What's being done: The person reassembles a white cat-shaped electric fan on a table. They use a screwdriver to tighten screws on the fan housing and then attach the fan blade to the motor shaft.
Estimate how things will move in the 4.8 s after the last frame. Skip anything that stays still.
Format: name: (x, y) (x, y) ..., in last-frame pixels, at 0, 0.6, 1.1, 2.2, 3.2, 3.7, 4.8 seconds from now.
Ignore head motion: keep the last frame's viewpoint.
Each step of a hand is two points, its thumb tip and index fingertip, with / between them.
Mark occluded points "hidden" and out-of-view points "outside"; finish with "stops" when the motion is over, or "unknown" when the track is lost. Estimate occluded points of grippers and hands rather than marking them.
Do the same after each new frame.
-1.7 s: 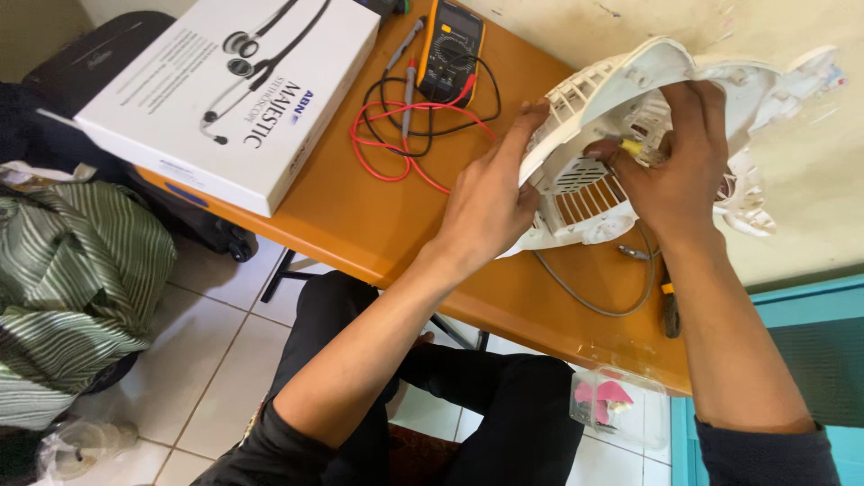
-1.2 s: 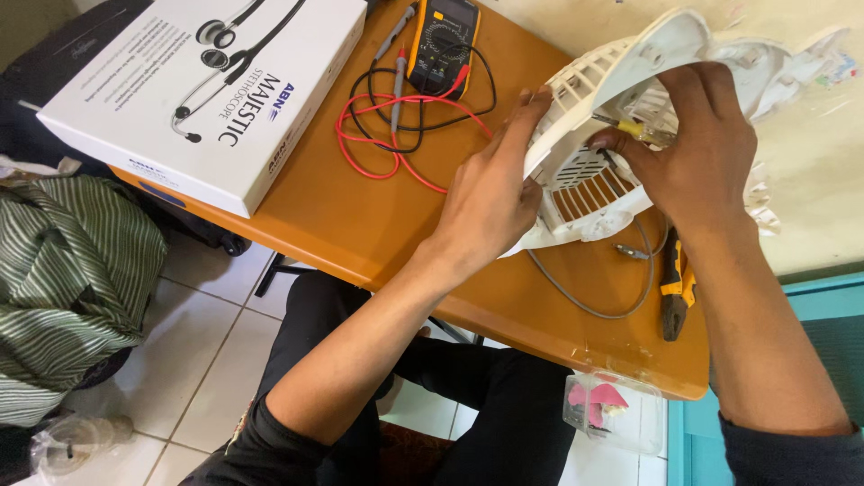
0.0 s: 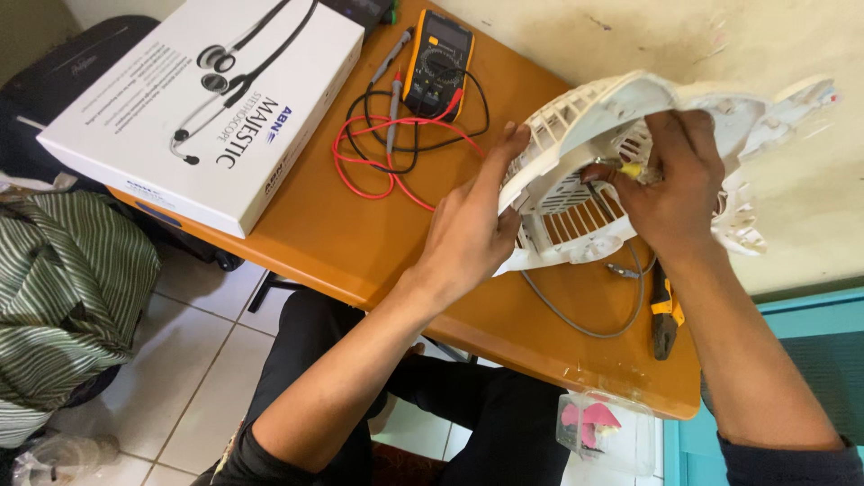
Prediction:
yellow-handled screwdriver: (632, 170) (622, 186) (655, 180) (633, 167) (636, 145) (635, 129) (631, 144)
right hand: (594, 169)/(642, 103) (600, 175)/(627, 143) (639, 200)/(662, 181) (633, 181)/(651, 175) (660, 139)/(645, 153) (652, 143)/(676, 138) (631, 142)/(638, 160)

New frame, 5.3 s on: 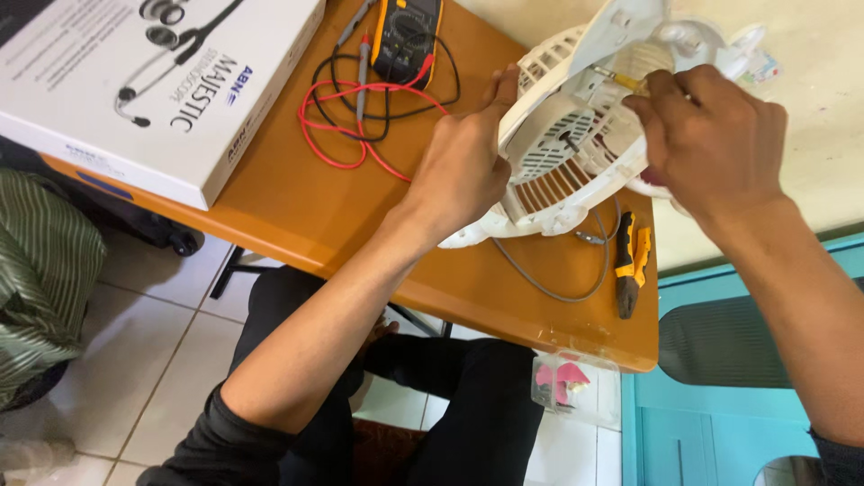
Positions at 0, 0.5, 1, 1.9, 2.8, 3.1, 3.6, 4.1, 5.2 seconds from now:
white cat-shaped fan housing: (583, 119) (586, 118) (600, 131) (584, 138) (581, 138) (579, 140) (572, 138) (564, 115) (562, 110)
yellow-handled screwdriver: (630, 84) (630, 88) (639, 102) (596, 144) (625, 115) (627, 119) (608, 137) (647, 93) (637, 76)
left hand: (492, 158)/(512, 76) (493, 162)/(514, 65) (485, 169)/(510, 75) (483, 158)/(490, 116) (581, 156)/(558, 99) (575, 158)/(552, 123) (573, 147)/(551, 107) (569, 136)/(558, 87) (554, 136)/(536, 69)
right hand: (638, 106)/(654, 87) (641, 104)/(651, 95) (645, 114)/(664, 100) (597, 136)/(642, 68) (606, 102)/(625, 73) (606, 101)/(626, 73) (600, 109)/(617, 93) (592, 73)/(608, 68) (582, 53)/(598, 67)

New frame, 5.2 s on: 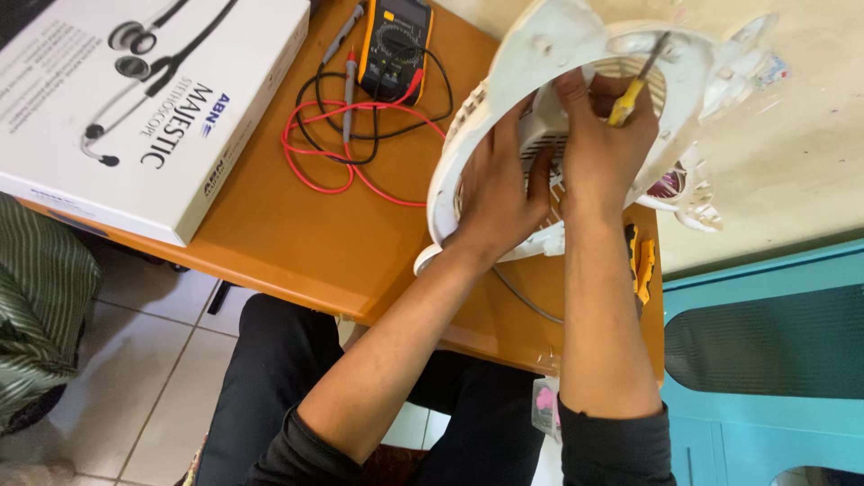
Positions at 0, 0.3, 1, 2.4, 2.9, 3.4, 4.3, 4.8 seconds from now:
white cat-shaped fan housing: (551, 132) (552, 147) (612, 210) hidden (562, 192) (558, 175) (571, 186) (569, 188)
yellow-handled screwdriver: (630, 94) (630, 133) (622, 225) (662, 216) (644, 196) (626, 178) (658, 181) (620, 172)
left hand: (543, 159)/(520, 91) (545, 161)/(525, 80) (657, 156)/(732, 81) unknown
right hand: (569, 72)/(588, 85) (579, 111)/(593, 95) (601, 200)/(653, 160) (656, 227)/(685, 213) (629, 211)/(640, 194) (629, 187)/(649, 158) (627, 181)/(658, 151) (620, 189)/(638, 187)

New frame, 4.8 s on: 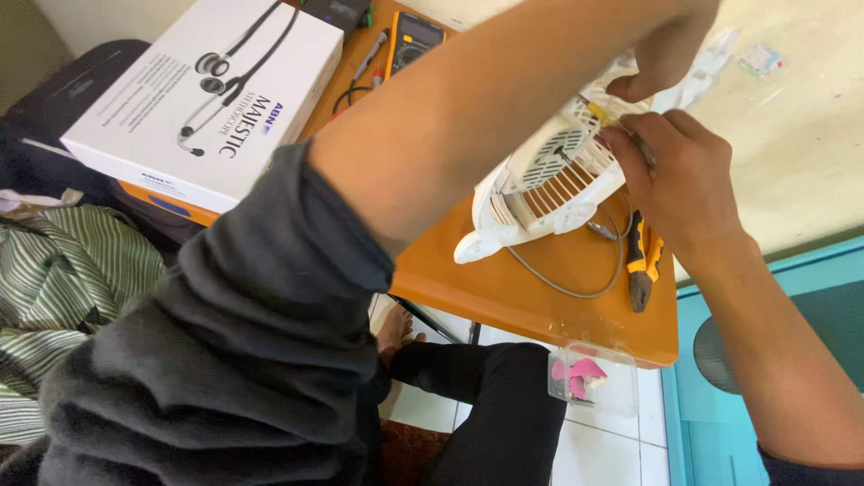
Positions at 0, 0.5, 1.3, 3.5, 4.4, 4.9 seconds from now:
white cat-shaped fan housing: (567, 146) (574, 143) (559, 144) hidden (576, 166) (577, 163)
yellow-handled screwdriver: (605, 117) (604, 120) (595, 108) (637, 145) (619, 135) (640, 136)
left hand: (630, 98)/(610, 78) (592, 56)/(612, 36) (557, 60)/(552, 78) unknown
right hand: (606, 132)/(623, 129) (608, 137)/(627, 126) (598, 131)/(616, 129) (627, 151)/(650, 137) (619, 144)/(635, 152) (630, 154)/(652, 134)

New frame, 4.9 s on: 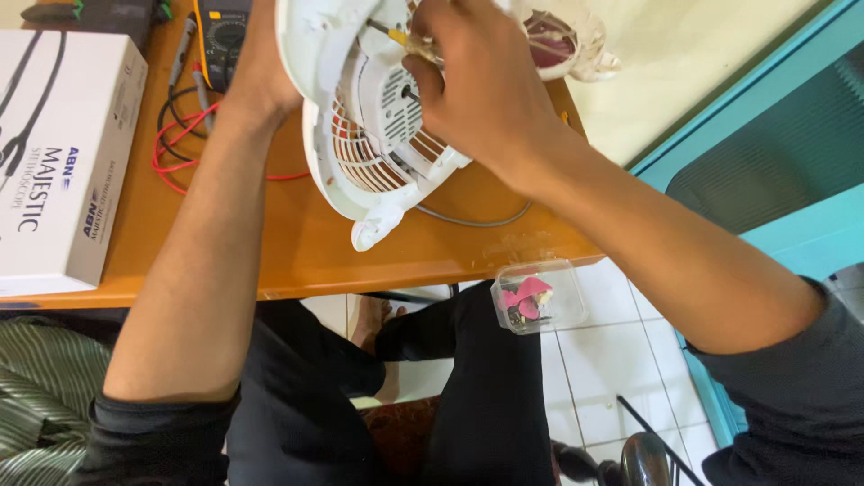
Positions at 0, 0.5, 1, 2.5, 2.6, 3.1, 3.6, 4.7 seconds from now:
yellow-handled screwdriver: (404, 39) (401, 58) (401, 53) (407, 33) (408, 34) (407, 31) (407, 28) (408, 49)
left hand: (358, 41)/(344, 19) (357, 44)/(345, 16) (365, 47)/(349, 17) (362, 122)/(385, 33) (363, 122)/(384, 33) (357, 87)/(355, 18) (348, 80)/(364, 42) (336, 78)/(349, 38)
right hand: (406, 65)/(415, 31) (406, 48)/(419, 60) (413, 59)/(428, 59) (433, 65)/(440, 46) (423, 46)/(437, 56) (401, 65)/(397, 22) (417, 15)/(429, 39) (420, 28)/(418, 48)

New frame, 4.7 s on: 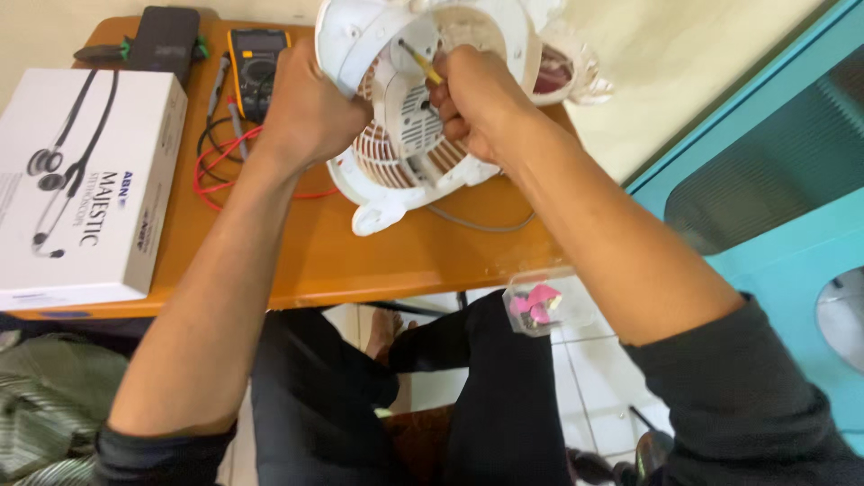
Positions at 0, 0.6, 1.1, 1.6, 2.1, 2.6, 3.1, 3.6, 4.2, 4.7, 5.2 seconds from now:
white cat-shaped fan housing: (421, 97) (422, 91) (416, 95) (422, 106) (414, 87) (437, 87) (436, 90) (418, 86) (413, 89) (420, 84) (417, 79)
yellow-handled screwdriver: (427, 68) (417, 43) (424, 48) (419, 47) (486, 83) (475, 69) (470, 65) (435, 48) (439, 57) (434, 57) (436, 42)
left hand: (364, 95)/(376, 59) (369, 93)/(380, 52) (366, 88)/(373, 39) (369, 97)/(379, 58) (357, 80)/(360, 35) (369, 78)/(372, 40) (410, 39)/outside (390, 20)/outside (372, 15)/(383, 3) (395, 28)/outside (392, 19)/outside
right hand: (437, 49)/(435, 67) (430, 64)/(431, 40) (433, 61)/(437, 41) (426, 53)/(433, 57) (484, 100)/(498, 80) (479, 84)/(487, 66) (474, 85)/(483, 63) (458, 90)/(456, 54) (456, 49)/(458, 59) (448, 96)/(456, 80) (448, 54)/(455, 66)

